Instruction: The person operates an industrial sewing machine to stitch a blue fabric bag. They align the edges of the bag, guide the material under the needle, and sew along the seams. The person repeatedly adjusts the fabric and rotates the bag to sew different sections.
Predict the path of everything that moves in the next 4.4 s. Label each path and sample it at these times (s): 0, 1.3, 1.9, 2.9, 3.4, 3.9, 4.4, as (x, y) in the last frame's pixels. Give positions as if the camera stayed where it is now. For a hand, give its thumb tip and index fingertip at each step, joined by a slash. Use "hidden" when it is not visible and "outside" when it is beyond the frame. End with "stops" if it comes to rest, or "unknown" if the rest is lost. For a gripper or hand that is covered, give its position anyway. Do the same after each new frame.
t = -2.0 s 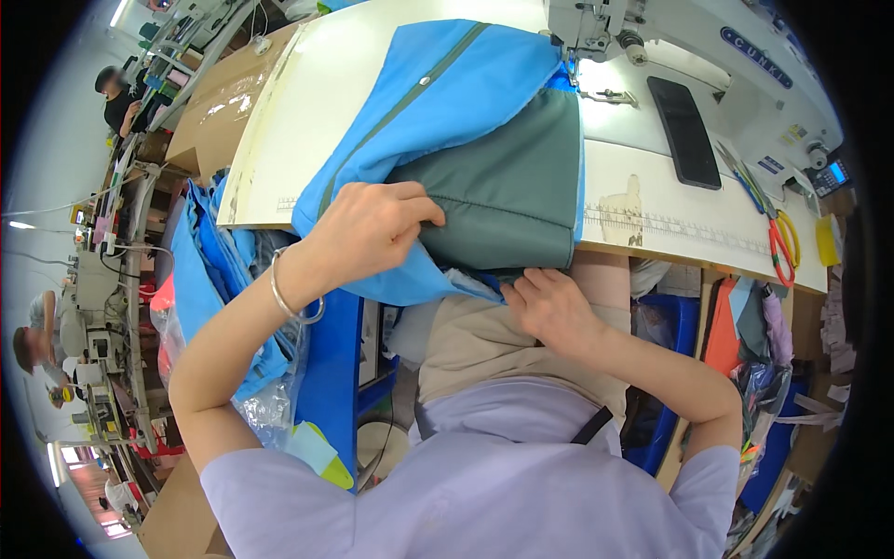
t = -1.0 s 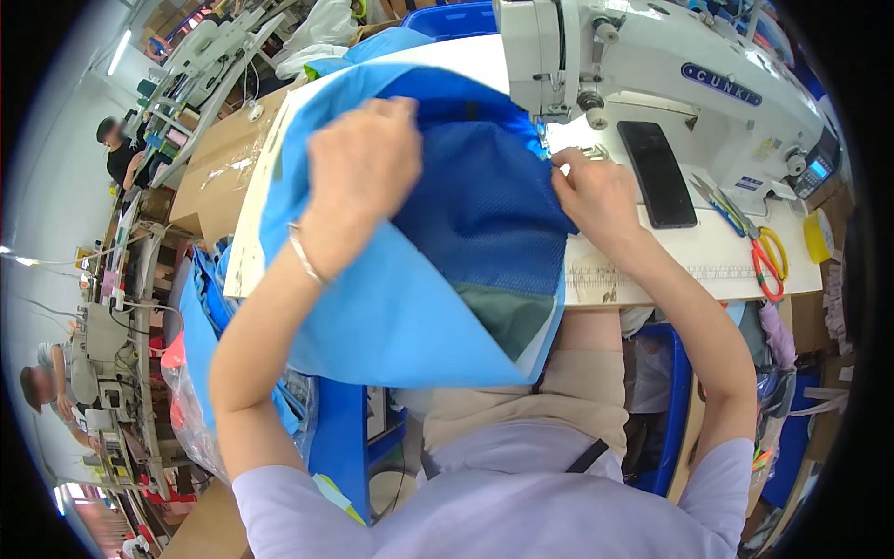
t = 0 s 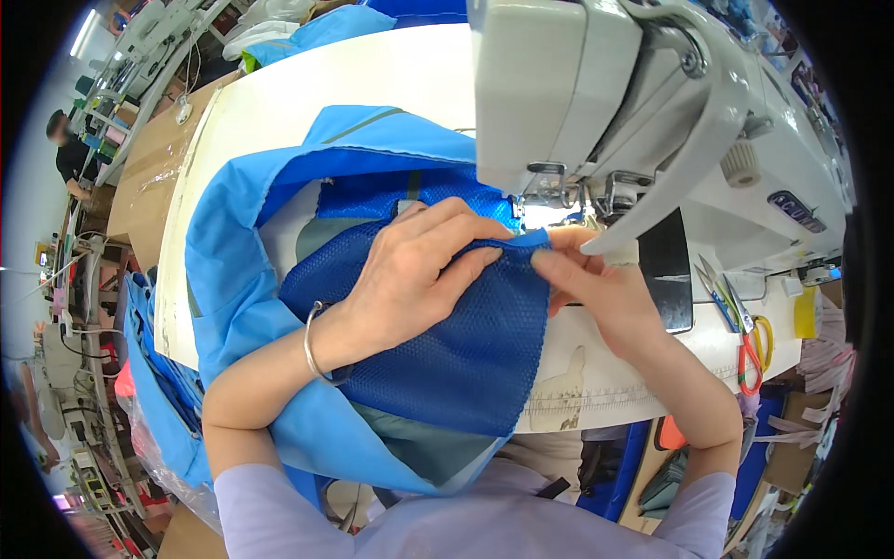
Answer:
blue fabric bag with mesh and green lining: (374, 296) (367, 297) (365, 309) (357, 307) stops
left hand: (486, 258)/(495, 237) (465, 287)/(451, 273) (450, 296)/(431, 284) (485, 344)/(484, 329) (483, 244)/(480, 230) (498, 229)/(496, 217) (497, 226)/(495, 213)
right hand: (536, 254)/(530, 260) (535, 325)/(527, 302) (522, 372)/(507, 351) (522, 396)/(521, 382) (534, 328)/(520, 299) (532, 326)/(523, 300) (528, 273)/(523, 238)

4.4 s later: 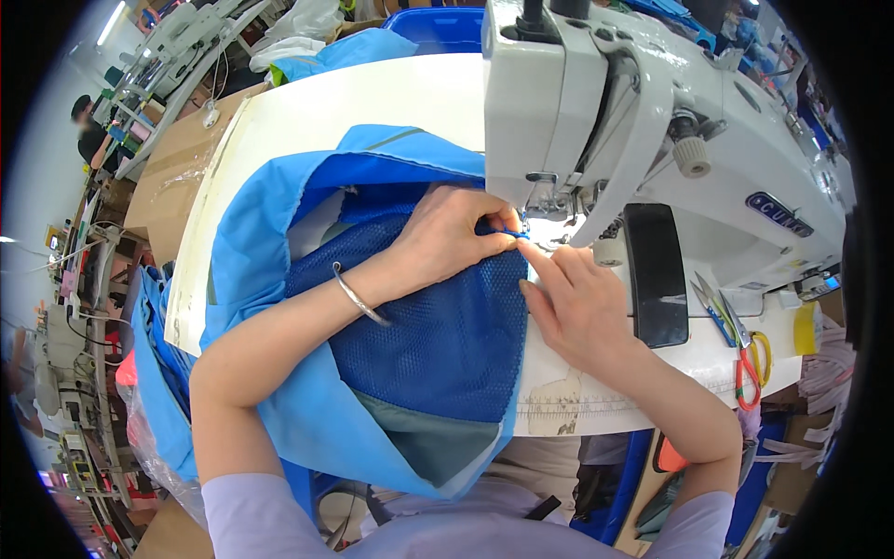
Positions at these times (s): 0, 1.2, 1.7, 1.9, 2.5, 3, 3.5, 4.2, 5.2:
blue fabric bag with mesh and green lining: (370, 307) (365, 302) (367, 301) (365, 302) (368, 295) (365, 294) (366, 293) (372, 298) (388, 334)
left hand: (506, 241)/(504, 229) (475, 258)/(512, 236) (476, 254)/(506, 237) (475, 258)/(507, 240) (469, 246)/(503, 229) (471, 243)/(503, 231) (475, 249)/(505, 233) (478, 251)/(506, 234) (294, 353)/(331, 338)
right hand: (532, 285)/(529, 251) (518, 287)/(524, 250) (515, 290)/(519, 254) (514, 295)/(519, 259) (509, 291)/(518, 260) (510, 293)/(521, 265) (522, 297)/(521, 270) (523, 291)/(528, 274) (515, 433)/(509, 420)

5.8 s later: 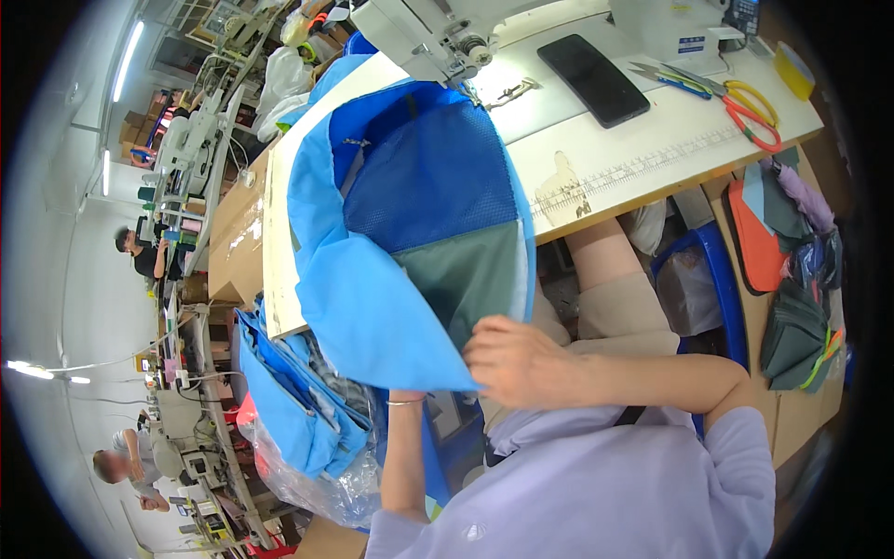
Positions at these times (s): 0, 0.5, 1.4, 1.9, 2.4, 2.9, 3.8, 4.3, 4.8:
blue fabric bag with mesh and green lining: (412, 245) (401, 261) (425, 233) (426, 223) (431, 211) (427, 197) (420, 195) stops
left hand: (396, 330)/(405, 314) (301, 294)/(310, 272) (453, 164)/(445, 128) (466, 179)/(499, 161) (464, 180)/(480, 163) (458, 176)/(470, 153) (483, 168)/(486, 144) (473, 147)/(468, 144) (477, 159)/(466, 156)
right hand: (475, 385)/(475, 373) (503, 414)/(495, 407) (491, 317)/(500, 332) (485, 363)/(501, 379) (521, 297)/(517, 288) (507, 214)/(496, 196) (523, 229)/(519, 210) (527, 212)/(517, 189) (523, 208)/(500, 186)

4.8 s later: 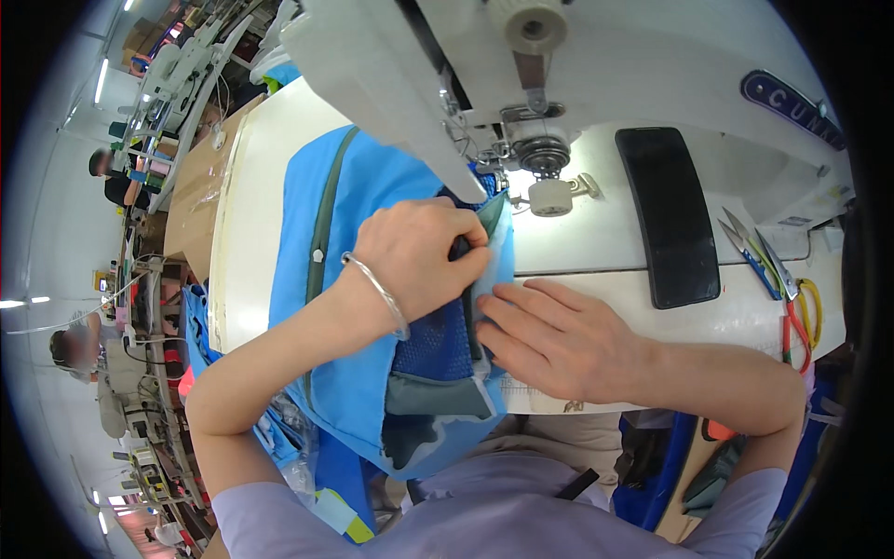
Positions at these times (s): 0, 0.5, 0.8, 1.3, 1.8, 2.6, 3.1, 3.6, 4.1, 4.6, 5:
blue fabric bag with mesh and green lining: (388, 296) (389, 297) (389, 302) (387, 298) (385, 294) (386, 280) (388, 278) (396, 275) (395, 281) (387, 290) (387, 287)
left hand: (478, 257)/(465, 245) (472, 254)/(464, 244) (489, 249)/(486, 243) (491, 252)/(496, 250) (485, 251)/(492, 191) (433, 272)/(476, 242) (455, 274)/(495, 240) (456, 244)/(495, 215) (435, 222)/(491, 203) (467, 308)/(505, 273) (474, 305)/(509, 268)
right hand: (511, 354)/(494, 324) (515, 358)/(511, 335) (506, 362)/(500, 339) (531, 294)/(520, 275) (525, 294)/(504, 272) (536, 322)/(518, 297) (544, 310)/(530, 291) (544, 282)/(530, 263) (537, 318)/(525, 296) (527, 341)/(522, 328) (525, 337)/(516, 321)

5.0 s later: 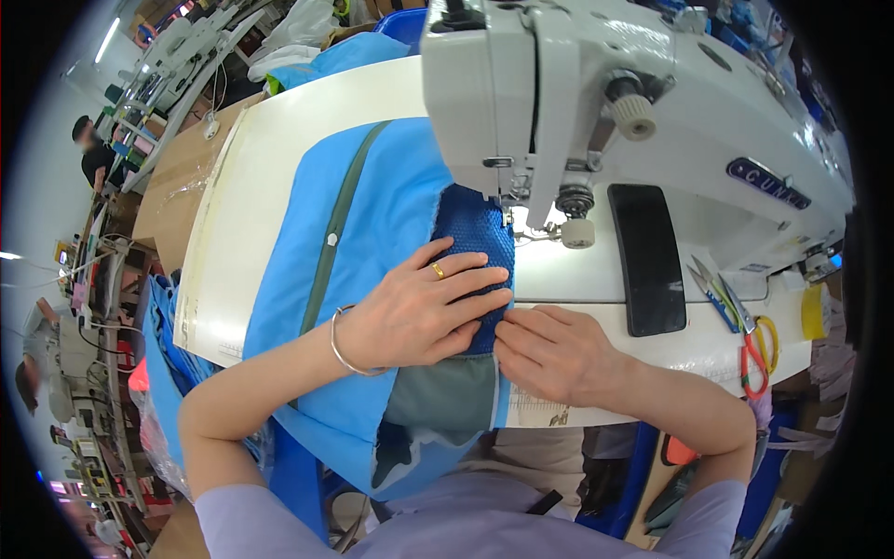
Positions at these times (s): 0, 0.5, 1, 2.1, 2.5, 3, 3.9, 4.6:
blue fabric bag with mesh and green lining: (384, 300) (407, 322) (377, 308) (378, 312) (396, 316) (395, 312) (386, 293) (380, 272)
left hand: (465, 326)/(503, 293) (446, 243)/(463, 214) (401, 164)/(392, 159) (438, 316)/(480, 309) (445, 279)/(462, 275) (438, 304)/(452, 301) (438, 296)/(468, 282) (469, 319)/(494, 283)
right hand: (512, 358)/(506, 342) (496, 337)/(503, 326) (484, 334)/(491, 332) (467, 431)/(453, 408) (468, 419)/(462, 388) (481, 410)/(484, 395) (503, 324)/(500, 310) (522, 336)/(516, 314)

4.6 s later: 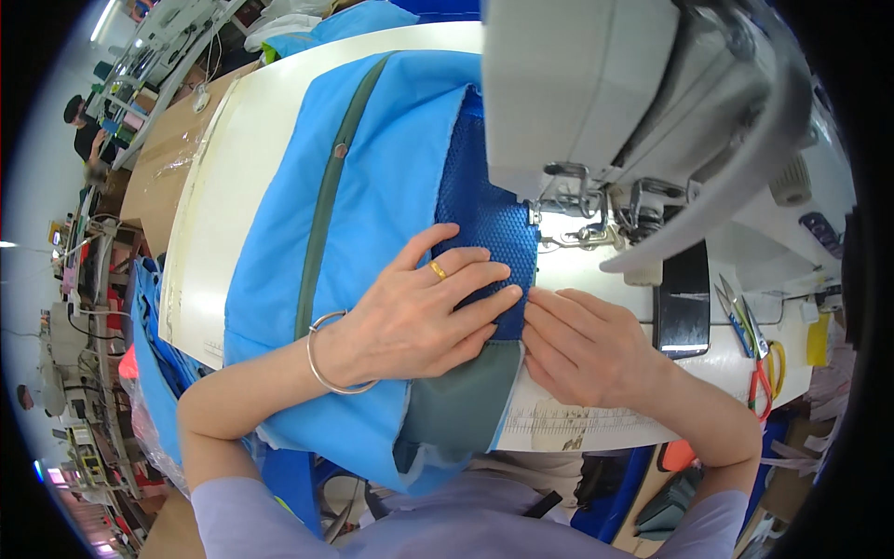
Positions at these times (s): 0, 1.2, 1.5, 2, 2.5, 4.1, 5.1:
blue fabric bag with mesh and green lining: (380, 273) (409, 317) (404, 321) (388, 312) (378, 275) (379, 262) (371, 301)
left hand: (480, 329)/(512, 292) (463, 291)/(503, 268) (454, 285)/(500, 263) (454, 300)/(513, 269) (478, 269)/(518, 241) (476, 262)/(525, 229) (257, 269)/(270, 274)
right hand: (538, 350)/(533, 328) (529, 342)/(509, 309) (525, 341)/(507, 310) (529, 338)/(526, 322) (524, 330)/(527, 301) (523, 320)/(526, 299) (478, 391)/(500, 344)

